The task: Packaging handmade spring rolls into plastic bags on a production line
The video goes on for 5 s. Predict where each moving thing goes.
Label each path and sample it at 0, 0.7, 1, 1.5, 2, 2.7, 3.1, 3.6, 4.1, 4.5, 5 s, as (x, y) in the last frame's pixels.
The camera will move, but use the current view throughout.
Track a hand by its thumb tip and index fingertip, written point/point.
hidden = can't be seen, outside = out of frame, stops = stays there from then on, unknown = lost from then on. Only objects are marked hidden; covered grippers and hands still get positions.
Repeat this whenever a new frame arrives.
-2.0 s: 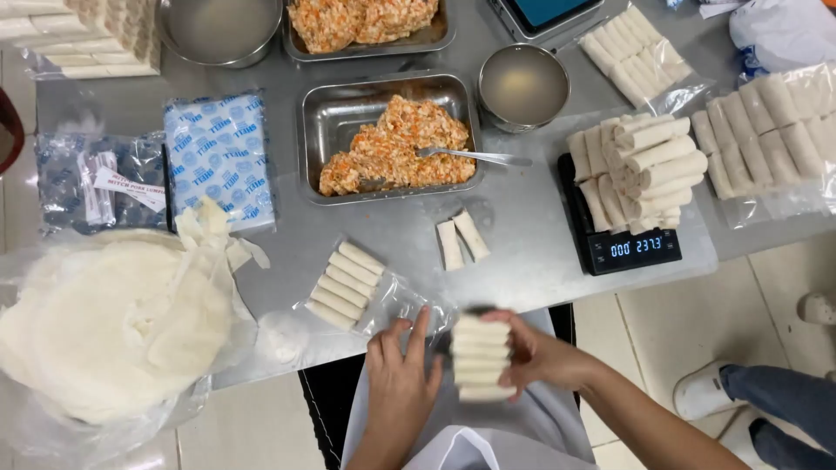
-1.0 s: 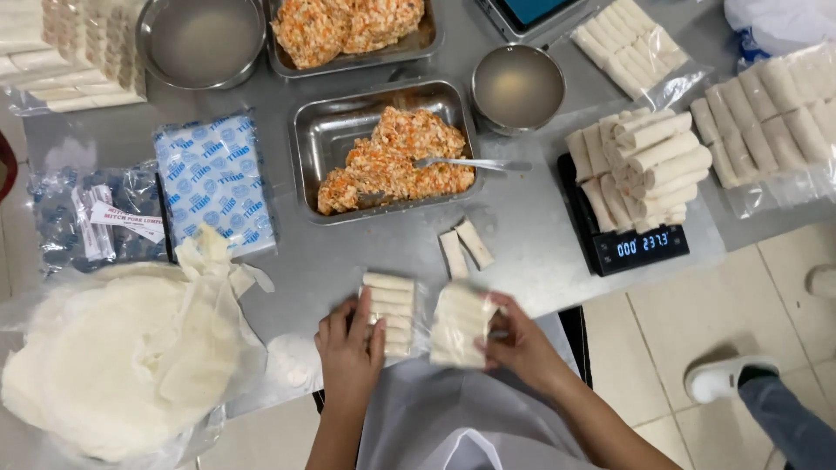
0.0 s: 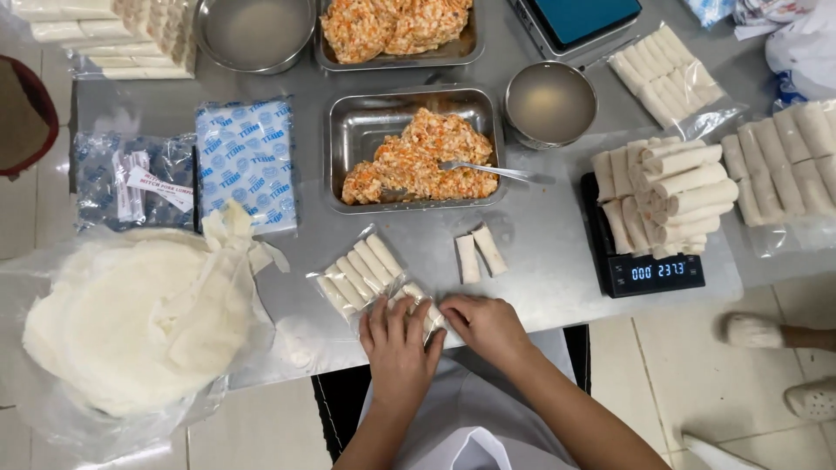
clear plastic bag of spring rolls: (378, 290) (381, 283) (381, 285) (393, 283) (383, 287) (376, 282) (377, 286) (384, 323) outside (667, 69) (669, 71)
bunch of spring rolls: (413, 311) (410, 315) (416, 316) (409, 307) (392, 311) (395, 303) (389, 307) (398, 344) (824, 81) (681, 87) (683, 89)
left hand: (444, 327)/(425, 302) (422, 336)/(420, 315) (441, 332)/(420, 301) (408, 346)/(396, 321) (392, 373)/(403, 356) (430, 326)/(386, 287) (402, 341)/(366, 314) (348, 392)/(342, 375) (361, 329)/(364, 310) (362, 320)/(370, 308) (249, 229)/(259, 223)
right hand: (446, 311)/(445, 312) (444, 326)/(435, 302) (449, 323)/(451, 325) (456, 345)/(454, 333) (384, 345)/(397, 310) (435, 336)/(425, 291) (434, 383)/(436, 351) (422, 362)/(404, 394) outside (709, 121)/(704, 115) (740, 294)/(706, 280)

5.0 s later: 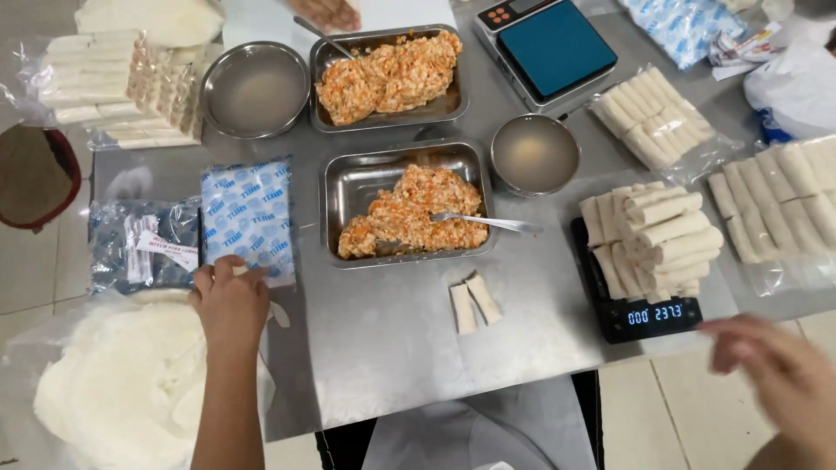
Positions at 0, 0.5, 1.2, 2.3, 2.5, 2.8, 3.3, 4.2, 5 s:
pair of loose spring rolls: (473, 303) (470, 301) (529, 234) stops
clear plastic bag: hidden hidden hidden hidden hidden hidden hidden (410, 325) (453, 360)
left hand: (259, 283)/(268, 276) (264, 272)/(260, 271) (300, 292)/(299, 293) (273, 277)/(266, 275) (276, 279)/(270, 282) (278, 288)/(273, 289) (263, 255)/(261, 252) (444, 348)/(439, 341) (478, 393)/(492, 364)
right hand: (742, 340)/(708, 323) (459, 324)/(464, 283) (499, 330)/(493, 316) (597, 202)/(561, 193) (590, 198)/(556, 191) (592, 194)/(554, 184) (534, 330)/(516, 319) (461, 379)/(448, 366) (468, 368)/(446, 356)

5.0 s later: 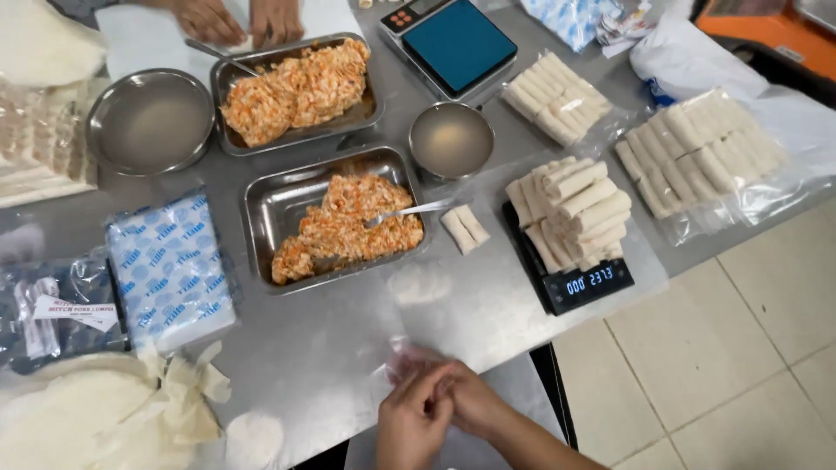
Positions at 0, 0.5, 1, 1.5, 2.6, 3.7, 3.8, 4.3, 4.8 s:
clear plastic bag: (408, 363) (424, 363) (336, 342) stops
bunch of spring rolls: hidden hidden hidden (657, 223) (620, 277) (636, 287) (639, 291) (644, 295) (632, 287)
left hand: (437, 390)/(446, 359) (488, 466)/outside (307, 320)/(267, 302) (607, 200)/(604, 181) (586, 213)/(591, 187) (623, 289)/(626, 257) (616, 287)/(628, 258) (597, 219)/(607, 196) (612, 277)/(614, 249)
right hand: (423, 368)/(401, 361) (425, 326)/(403, 297) (571, 304)/(540, 308) (650, 230)/(665, 221) (615, 254)/(593, 235) (625, 283)/(612, 264) (620, 289)/(609, 273) (644, 283)/(626, 260) (615, 284)/(612, 273)

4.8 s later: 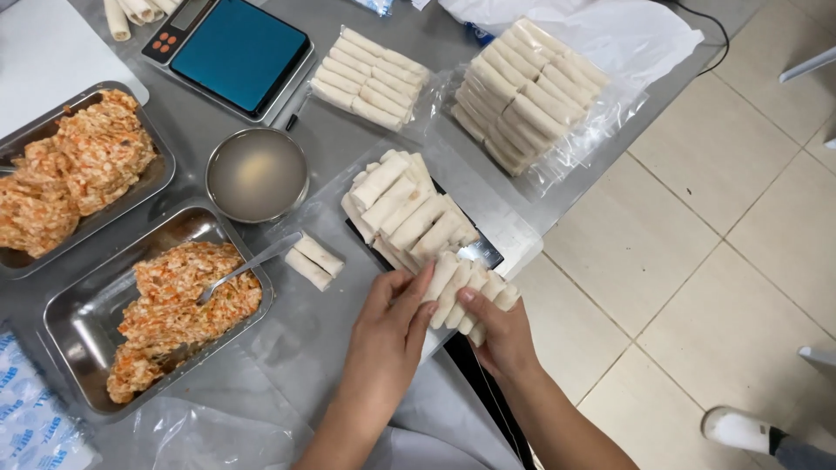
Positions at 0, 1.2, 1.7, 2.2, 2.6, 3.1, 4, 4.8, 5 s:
clear plastic bag: (209, 433) (209, 433) (209, 433) (209, 433) (209, 433) (264, 421) (251, 403) (251, 418) (252, 444)
bunch of spring rolls: (468, 295) (357, 430) outside (349, 422) outside (349, 458) (349, 421) (322, 417) (313, 421)
left hand: (431, 302)/(430, 266) outside/(274, 419) outside outside outside outside/(271, 467) outside/(317, 462) outside/(316, 438) (290, 456)/(292, 440)
right hand: (458, 291)/(457, 276) (329, 463)/(321, 404) outside outside/(341, 375) outside outside/(340, 418) outside/(352, 391) (332, 455)/(334, 396) (322, 468)/(315, 414)

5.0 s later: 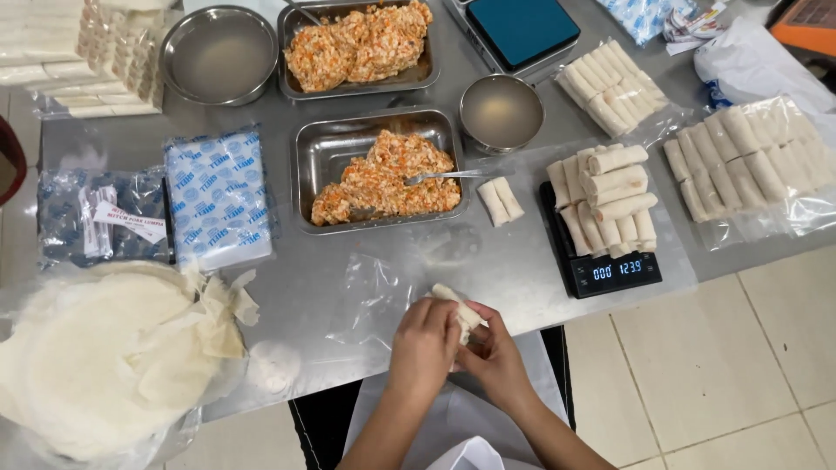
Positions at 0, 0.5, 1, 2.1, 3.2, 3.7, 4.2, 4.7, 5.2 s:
bunch of spring rolls: (456, 313) (425, 321) (379, 298) (371, 297) stops
bunch of spring rolls: hidden hidden hidden (695, 223) (651, 280) (664, 268) (664, 249) (698, 253) (666, 259)
left hand: (453, 320)/(461, 309) (483, 345)/(487, 329) (461, 377)/(481, 342) (627, 196)/(636, 176) (631, 192)/(650, 175) (638, 219)/(638, 213) (645, 230)/(648, 207) (626, 184)/(638, 173) (648, 229)/(650, 224)
right hand: (452, 350)/(462, 308) (448, 345)/(451, 308) (413, 328)/(407, 278) (699, 232)/(701, 212) (646, 261)/(633, 244) (655, 250)/(640, 229) (656, 233)/(646, 232) (693, 234)/(680, 220) (652, 258)/(652, 246)

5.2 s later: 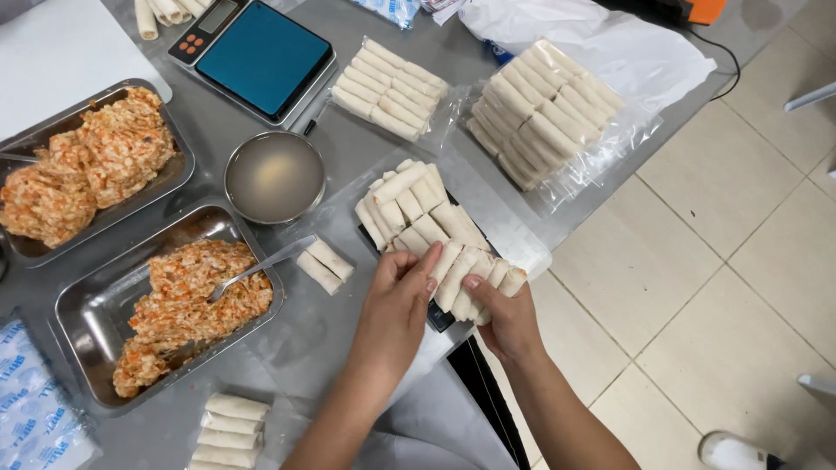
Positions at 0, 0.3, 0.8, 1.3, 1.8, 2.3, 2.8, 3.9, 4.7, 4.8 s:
clear plastic bag: (255, 439) (255, 439) (255, 439) (255, 439) (255, 439) (255, 439) (255, 439) (266, 442) (304, 438) (302, 436)
bunch of spring rolls: (229, 433) (229, 433) (229, 433) (229, 433) (229, 433) (229, 433) (229, 433) (229, 433) (266, 440) (268, 439)
bunch of spring rolls: (474, 282) (494, 274) (452, 316) (363, 431) outside outside outside (359, 467) (334, 445) (329, 442)
left hand: (431, 273)/(439, 257) (437, 262)/(452, 225) (343, 260)/(352, 235) (271, 444)/(262, 416) outside outside/(267, 457) outside/(158, 461) outside (250, 459)/(229, 437) (251, 461)/(231, 439)
right hand: (468, 280)/(467, 263) (485, 270)/(493, 284) (450, 311)/(432, 283) (353, 423)/(333, 405) outside/(322, 447) outside/(324, 451) outside/(233, 461) outside/(365, 426) (351, 453)/(350, 402) (342, 460)/(334, 412)

